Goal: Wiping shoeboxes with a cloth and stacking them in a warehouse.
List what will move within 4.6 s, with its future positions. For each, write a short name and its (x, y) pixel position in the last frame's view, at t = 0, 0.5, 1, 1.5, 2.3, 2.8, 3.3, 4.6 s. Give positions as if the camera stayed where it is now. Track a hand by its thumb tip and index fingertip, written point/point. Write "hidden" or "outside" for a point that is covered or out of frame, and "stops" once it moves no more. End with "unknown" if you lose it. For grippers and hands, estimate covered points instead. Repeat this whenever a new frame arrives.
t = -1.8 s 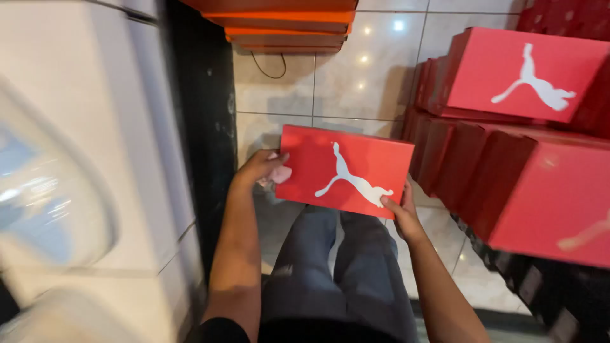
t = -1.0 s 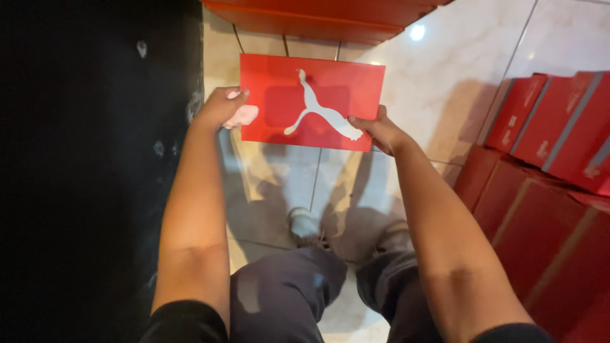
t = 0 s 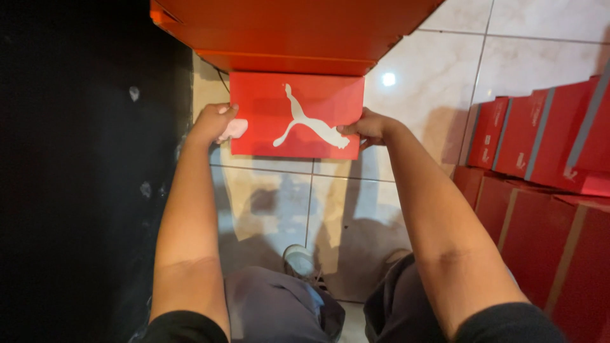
red Puma shoebox: (296, 115) (286, 118) (262, 103) stops
red Puma shoebox: (598, 129) (598, 129) (598, 129) (598, 129) (569, 190) outside hidden outside
pink cloth: (234, 129) (224, 131) (221, 113) (386, 302) outside outside hidden outside
left hand: (240, 109)/(240, 113) (233, 111)/(229, 113) (217, 97)/(203, 99) (369, 311)/(378, 280) (537, 138)/(465, 106) outside/(537, 70) unknown
right hand: (334, 131)/(345, 115) (326, 133)/(337, 120) (343, 135)/(367, 121) (360, 327)/(400, 278) outside outside unknown

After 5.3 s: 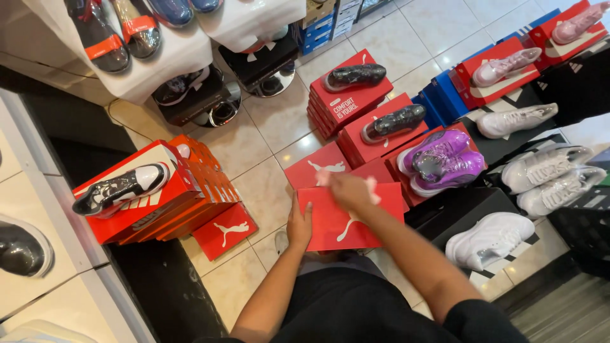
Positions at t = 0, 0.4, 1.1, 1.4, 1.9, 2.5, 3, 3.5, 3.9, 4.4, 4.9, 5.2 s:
red Puma shoebox: (350, 216) (353, 217) (355, 216) (355, 219) (350, 216) (348, 217) (345, 223) (348, 228) (348, 228) (350, 223) (348, 217) (360, 223)
pink cloth: (348, 186) (304, 189) (341, 206) (378, 190) (396, 177) (390, 250) (294, 268) (318, 265) (302, 251) (307, 280) (281, 219) (291, 216)
left hand: (310, 204)/(296, 193) (310, 204)/(295, 190) (304, 208)/(297, 194) (305, 206)/(299, 193) (303, 207)/(296, 194) (300, 207)/(292, 195) (294, 211)/(289, 198) (320, 267)/(323, 241) (302, 237)/(300, 221) (300, 259)/(300, 240) (295, 199)/(299, 189) (292, 208)/(301, 194)
right hand: (330, 184)/(330, 179) (297, 186)/(297, 187) (326, 231)/(318, 211) (351, 196)/(353, 174) (385, 190)/(399, 172) (392, 246)/(397, 243) (307, 259)/(309, 258) (334, 253)/(326, 250) (364, 237)/(391, 201) (368, 233)/(391, 200) (366, 231)/(392, 198) (407, 232)/(431, 214)

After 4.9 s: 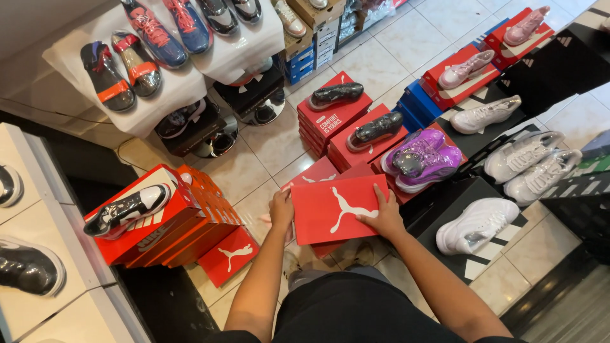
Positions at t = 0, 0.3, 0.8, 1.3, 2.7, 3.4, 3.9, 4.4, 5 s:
red Puma shoebox: (340, 209) (348, 208) (335, 223) (347, 229) (351, 227) (354, 225) (355, 197) (357, 179) (302, 209)
pink cloth: (278, 219) (283, 210) (288, 224) (346, 267) (363, 236) (312, 262) (459, 242) (420, 207) (376, 231)
left hand: (289, 199)/(292, 189) (284, 201)/(290, 188) (282, 223)/(299, 205) (335, 254)/(339, 239) (299, 241)/(309, 245) (294, 238)/(309, 242) (296, 205)/(301, 198) (312, 173)/(310, 180) (258, 221)/(256, 223)
right hand: (356, 216)/(377, 184) (390, 208)/(411, 189) (385, 256)/(387, 251) (343, 276)/(344, 244) (354, 242)/(362, 210) (311, 255)/(299, 240) (473, 229)/(470, 206) (398, 183)/(396, 185) (344, 214)/(338, 206)

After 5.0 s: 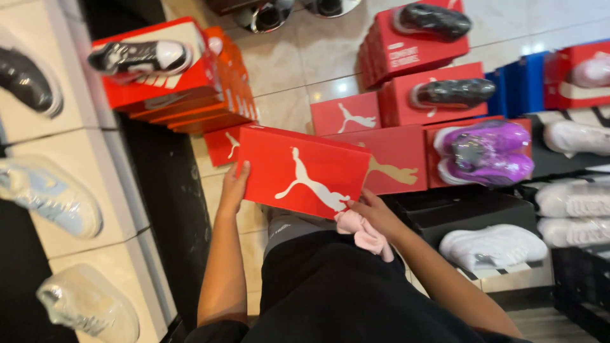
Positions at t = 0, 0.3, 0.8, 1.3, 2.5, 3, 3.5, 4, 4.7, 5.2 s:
red Puma shoebox: (303, 173) (237, 177) (237, 156) (238, 152) (238, 151) (237, 149) (226, 150) stops
red Puma shoebox: (346, 115) (346, 115) (346, 115) (346, 115) (346, 115) (346, 115) (346, 115) (346, 115) (330, 131) (322, 118)
pink cloth: (363, 233) (278, 221) (269, 183) (262, 177) (263, 179) (265, 181) (269, 213) (263, 187) (351, 142) (342, 131)
left hand: (254, 161)/(252, 158) (208, 180)/(210, 180) (213, 164)/(215, 167) (213, 163)/(216, 165) (215, 168)/(216, 169) (217, 170)/(210, 172) (257, 183)/(255, 181) (281, 151)/(283, 151) (308, 129)/(300, 134) (306, 112)/(295, 117)
right hand: (343, 202)/(341, 186) (262, 195)/(273, 179) (260, 169)/(268, 159) (262, 162)/(272, 156) (265, 162)/(268, 161) (268, 166)/(273, 165) (272, 199)/(269, 199) (260, 190)/(258, 188) (346, 130)/(357, 128) (339, 120)/(353, 120)

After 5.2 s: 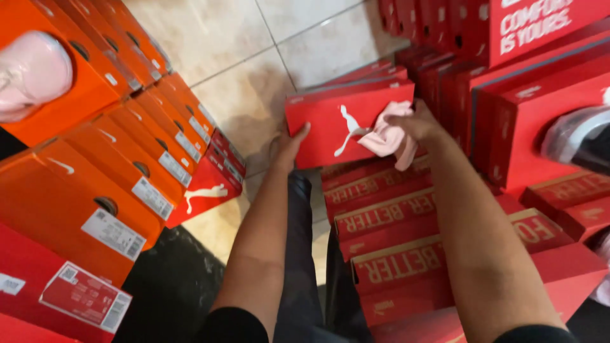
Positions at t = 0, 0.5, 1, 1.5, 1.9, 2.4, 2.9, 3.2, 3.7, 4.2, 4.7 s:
red Puma shoebox: (350, 122) (343, 149) outside outside outside outside outside outside outside outside outside
pink cloth: (391, 136) (454, 167) outside outside outside outside outside outside outside outside outside
left hand: (317, 118)/(290, 115) (277, 185)/(230, 145) outside outside outside outside outside outside outside outside outside
right hand: (386, 119)/(408, 104) (441, 151)/(462, 98) outside outside outside outside outside outside/(518, 335) outside outside outside

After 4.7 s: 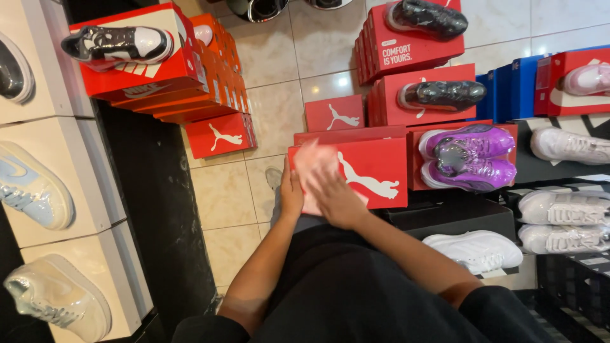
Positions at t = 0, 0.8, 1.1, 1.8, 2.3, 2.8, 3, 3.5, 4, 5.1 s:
red Puma shoebox: (348, 175) (347, 173) (347, 168) (339, 176) (345, 171) (354, 172) (351, 173) (359, 177) (357, 209) (362, 223)
pink cloth: (319, 171) (404, 198) (329, 207) (290, 190) (289, 168) (296, 199) (290, 144) (307, 161) (362, 256) (371, 228)
left hand: (294, 171)/(286, 156) (292, 170)/(283, 154) (298, 177)/(283, 158) (281, 195)/(284, 176) (281, 163)/(290, 157) (294, 187)/(298, 185) (294, 156)/(290, 127) (296, 154)/(305, 142) (363, 252)/(382, 244) (368, 238)/(382, 224)
right hand: (322, 197)/(310, 177) (405, 193)/(408, 188) (322, 205)/(330, 196) (320, 196)/(325, 185) (364, 169)/(410, 133) (370, 170)/(417, 139) (366, 173)/(415, 142) (405, 183)/(451, 174) (404, 257)/(438, 262) (401, 262)/(431, 256)

